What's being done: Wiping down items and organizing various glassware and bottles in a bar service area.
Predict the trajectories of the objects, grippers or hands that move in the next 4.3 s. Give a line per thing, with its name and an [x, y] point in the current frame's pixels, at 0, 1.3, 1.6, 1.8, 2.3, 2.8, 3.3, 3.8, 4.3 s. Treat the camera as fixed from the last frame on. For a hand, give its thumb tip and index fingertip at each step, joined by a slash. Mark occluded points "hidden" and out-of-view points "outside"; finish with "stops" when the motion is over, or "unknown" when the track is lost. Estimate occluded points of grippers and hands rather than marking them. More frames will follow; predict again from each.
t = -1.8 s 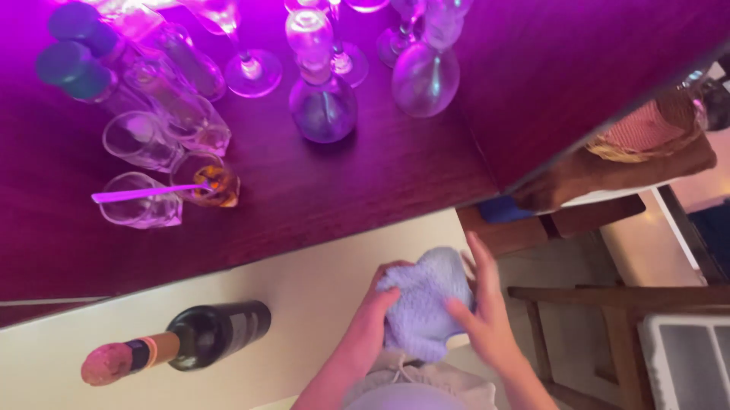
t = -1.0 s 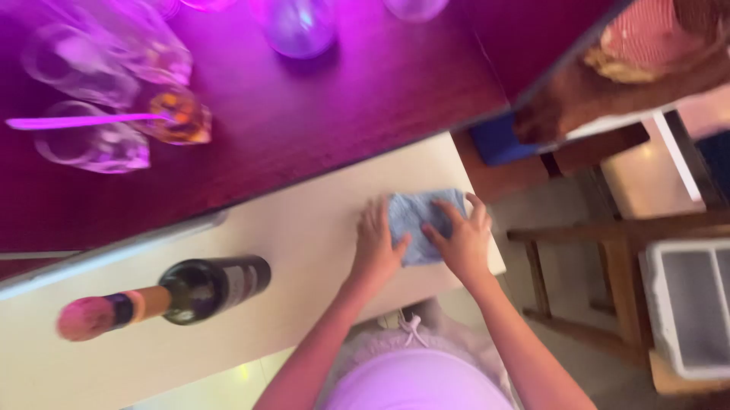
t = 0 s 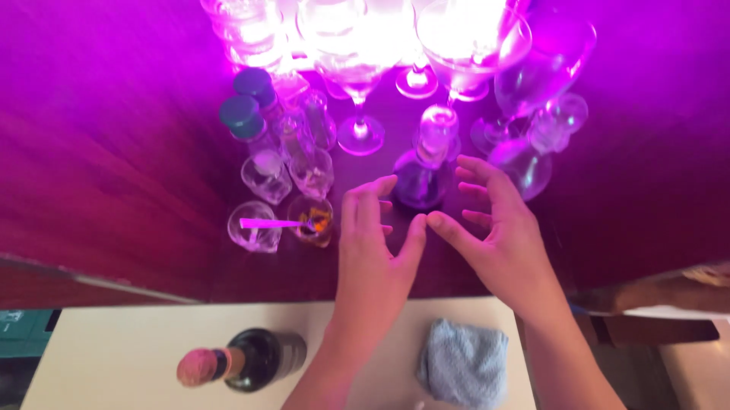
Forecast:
glass cruet of dark liquid: [423, 173] [444, 212] [449, 247] [444, 341] [371, 363] [359, 351] [347, 339] stops
left hand: [419, 221]/[391, 175] [438, 245]/[401, 188] [441, 305]/[398, 225] [428, 408]/[379, 310] [371, 398]/[348, 349] [361, 378]/[339, 333] outside/[338, 365] outside/[437, 358] [538, 312]/[516, 253]
right hand: [433, 220]/[462, 157] [424, 242]/[445, 194] [431, 298]/[456, 236] [422, 401]/[440, 321] [359, 400]/[372, 351] [347, 377]/[360, 333] [352, 386]/[381, 326] [459, 380]/[506, 319] [523, 297]/[568, 235]

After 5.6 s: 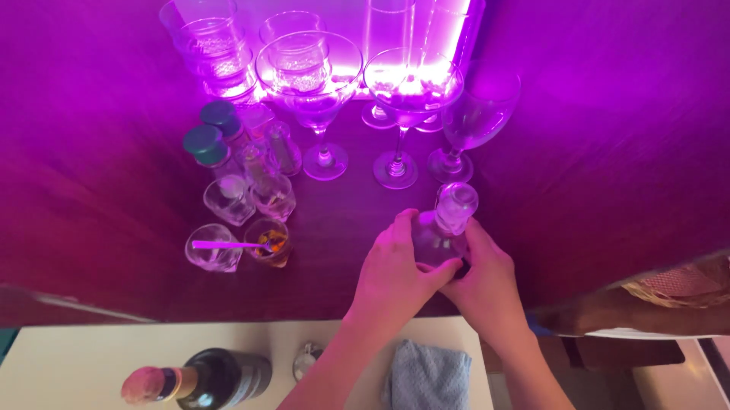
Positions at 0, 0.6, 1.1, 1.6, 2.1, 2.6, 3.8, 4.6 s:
clear glass cruet: [443, 233] [410, 328] outside outside outside outside [38, 394] [55, 372]
left hand: [457, 268]/[413, 212] [435, 381]/[375, 288] outside/[262, 403] outside outside outside/[100, 403] outside/[33, 369] outside
right hand: [419, 270]/[444, 221] [388, 375]/[409, 302] outside outside outside outside/[116, 404] outside/[50, 376] outside

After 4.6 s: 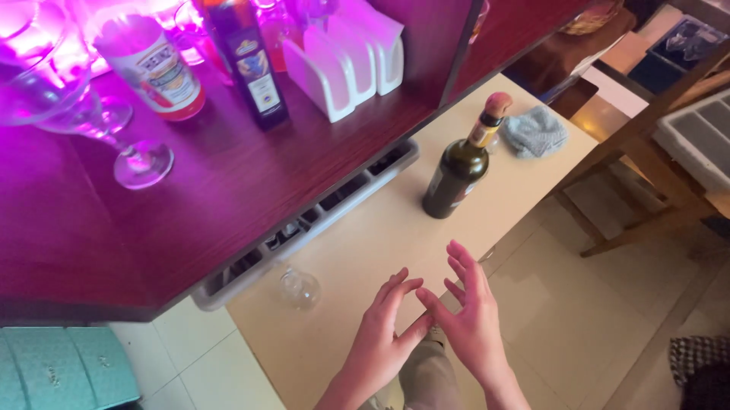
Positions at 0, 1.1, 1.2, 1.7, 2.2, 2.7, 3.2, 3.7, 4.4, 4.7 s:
glass cruet of dark liquid: [467, 151] [467, 151] [467, 151] [467, 151] [467, 151] [467, 151] [467, 151] [467, 151] [467, 158] [462, 170]
corked dark wine bottle: [463, 165] [454, 155] [447, 156] [375, 205] [324, 232] stops
left hand: [431, 317]/[416, 281] [464, 183]/[412, 152] [457, 178]/[410, 154] [386, 216]/[350, 208] [340, 249]/[302, 231] [387, 305]/[334, 270] [470, 243]/[454, 217] [487, 180]/[466, 160] [473, 169]/[452, 148] [468, 179]/[447, 157]
right hand: [418, 290]/[453, 242] [444, 188]/[453, 146] [439, 189]/[444, 153] [379, 237]/[370, 196] [329, 262]/[330, 224] [333, 269]/[341, 204] [449, 211]/[467, 182] [488, 165]/[495, 135] [463, 170]/[458, 150] [460, 181]/[454, 163]

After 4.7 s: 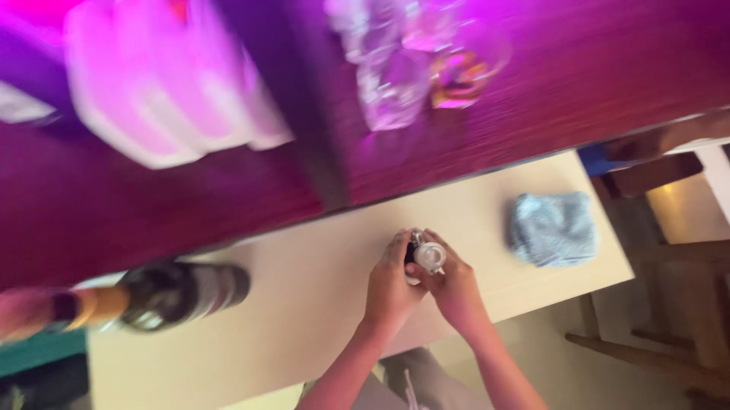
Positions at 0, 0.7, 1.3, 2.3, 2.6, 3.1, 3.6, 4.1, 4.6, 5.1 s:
glass cruet of dark liquid: [422, 256] [226, 352] [196, 341] [171, 332] stops
shot glass of amber liquid with spoon: [465, 71] [465, 71] [465, 71] [465, 71] [465, 71] [465, 71] [465, 71] [475, 61] [484, 130] [359, 338]
left hand: [424, 270]/[408, 233] [226, 374]/[196, 335] [184, 379]/[155, 340] [606, 409]/[597, 352] [570, 338]/[552, 287] [511, 182]/[447, 115] [511, 149]/[429, 90] [516, 145]/[440, 86] [520, 210]/[451, 159] [416, 390]/[340, 390]
right hand: [410, 269]/[420, 239] [205, 376]/[214, 340] [164, 375]/[179, 329] [579, 383]/[577, 320] [544, 319]/[545, 253] [474, 143]/[514, 54] [456, 121]/[468, 20] [461, 100]/[462, 33] [475, 170]/[463, 95] [380, 373]/[336, 323]

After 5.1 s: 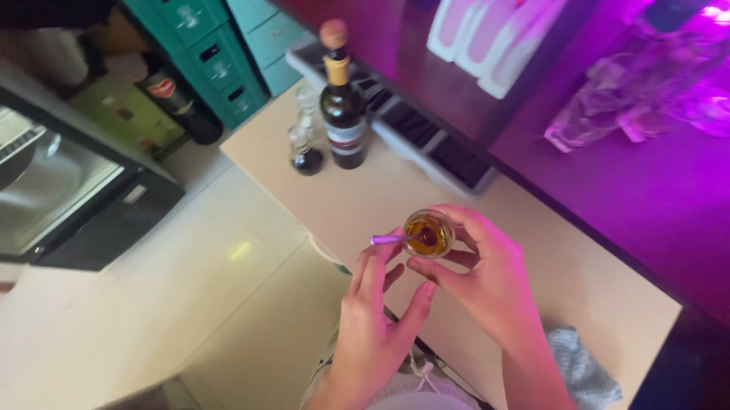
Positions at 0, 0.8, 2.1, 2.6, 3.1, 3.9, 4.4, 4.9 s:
shot glass of amber liquid with spoon: [428, 235] [340, 207] [337, 182] stops
empty clear shot glass: [574, 128] [574, 128] [574, 128] [574, 128] [574, 128] [582, 171] [424, 232] [361, 228]
left hand: [429, 287]/[400, 231] [331, 228]/[318, 202] [357, 219]/[352, 200] [505, 239]/[511, 213] [573, 177]/[565, 97] [565, 225]/[560, 132] [414, 281]/[391, 214] [355, 261]/[333, 216]
right hand: [416, 263]/[430, 211] [329, 222]/[338, 189] [385, 212]/[396, 182] [541, 245]/[572, 208] [580, 165]/[652, 117] [569, 191]/[620, 146] [415, 255]/[439, 210] [353, 242]/[366, 206]

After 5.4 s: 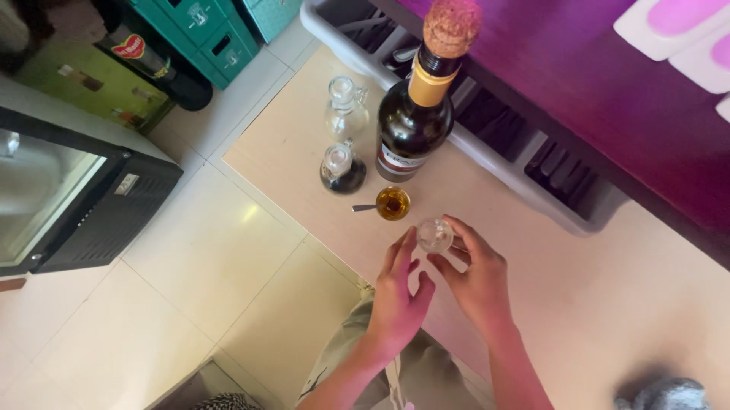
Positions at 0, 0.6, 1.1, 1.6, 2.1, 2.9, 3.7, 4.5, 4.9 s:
empty clear shot glass: [435, 236] [437, 215] stops
shot glass with yellow residue: outside outside outside outside outside outside outside [504, 323] [428, 274]
left hand: [425, 274]/[412, 226] [434, 271]/[420, 220] [555, 341]/[583, 325] outside outside outside outside outside/[481, 328] [427, 319]/[408, 265]
right hand: [430, 258]/[446, 217] [434, 236]/[451, 199] [565, 331]/[578, 285] outside outside outside outside [504, 367]/[527, 319] [419, 296]/[439, 257]

